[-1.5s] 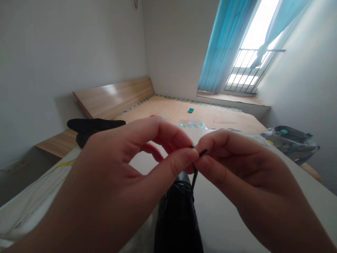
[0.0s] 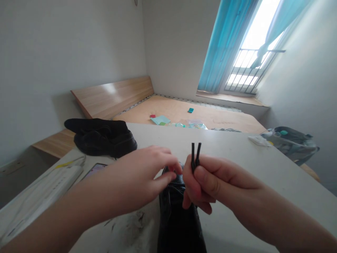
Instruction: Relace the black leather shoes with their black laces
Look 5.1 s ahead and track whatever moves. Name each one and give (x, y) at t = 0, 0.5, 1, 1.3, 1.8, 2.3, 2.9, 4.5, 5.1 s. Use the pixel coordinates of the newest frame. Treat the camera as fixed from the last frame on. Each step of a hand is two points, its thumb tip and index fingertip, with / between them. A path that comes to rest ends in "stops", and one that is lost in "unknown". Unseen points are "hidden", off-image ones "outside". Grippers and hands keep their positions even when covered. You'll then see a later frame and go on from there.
black leather shoe: (178, 216) (183, 212) (179, 212) (180, 213) (178, 211) stops
black shoelace: (195, 163) (197, 162) hidden (199, 224) (198, 167) (204, 168) (195, 155) (185, 169) (190, 180)
left hand: (175, 174)/(181, 186) (175, 224)/(183, 204) (176, 229)/(177, 205) (177, 242)/(179, 202) (201, 187)/(194, 169) (207, 181)/(195, 193) (190, 158)/(193, 176) (181, 176)/(178, 196) (186, 184)/(184, 209)
right hand: (187, 165)/(195, 203) (191, 160)/(198, 195) (225, 177)/(227, 215) (233, 149)/(249, 190) (206, 123)/(208, 136) (212, 127)/(203, 138) (203, 127)/(197, 133) (174, 185)/(182, 192) (188, 178)/(189, 181)

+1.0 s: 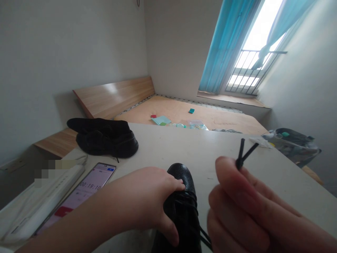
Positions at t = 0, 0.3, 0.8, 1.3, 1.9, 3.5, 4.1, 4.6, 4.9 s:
black shoelace: hidden (206, 224) (202, 167) (208, 169) (198, 156) (188, 169) (194, 180) (180, 207) (180, 205)
left hand: (179, 230)/(179, 205) (180, 242)/(182, 202) (204, 188)/(197, 170) (210, 182)/(198, 194) (193, 159)/(196, 176) (185, 176)/(181, 196) (190, 184)/(188, 210) unknown
right hand: (232, 178)/(233, 216) (240, 150)/(255, 191) (210, 124)/(212, 137) (216, 128)/(207, 139) (206, 128)/(200, 134) (177, 185)/(184, 192) (191, 178)/(192, 181) (217, 203)/(216, 218) (207, 201)/(200, 202)

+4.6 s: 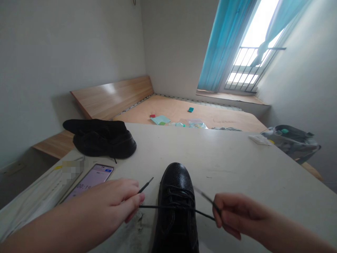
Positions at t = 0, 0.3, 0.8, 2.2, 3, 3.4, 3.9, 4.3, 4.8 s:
black shoelace: (176, 207) (177, 205) (178, 207) (181, 196) (185, 201) (183, 198) (187, 202) (190, 201) (181, 201)
right hand: (213, 203)/(213, 218) (203, 201)/(197, 202) (203, 210)/(208, 224) (186, 201)/(185, 206) (191, 202)/(191, 202) (195, 211)/(184, 210) (186, 203)/(186, 206) (187, 202)/(183, 207) (184, 198)/(189, 210)

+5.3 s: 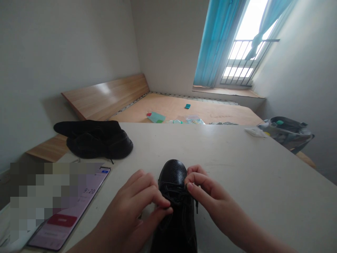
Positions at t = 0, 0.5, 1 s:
left hand: (164, 201)/(163, 211) (172, 215)/(168, 224) (172, 203)/(165, 221)
right hand: (185, 183)/(188, 194) (187, 193)/(186, 206) (184, 197)/(191, 208)

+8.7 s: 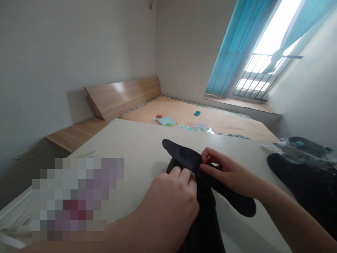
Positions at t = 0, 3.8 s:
black leather shoe: (203, 214) (208, 228)
left hand: (190, 193)/(191, 192) (188, 207)/(200, 176)

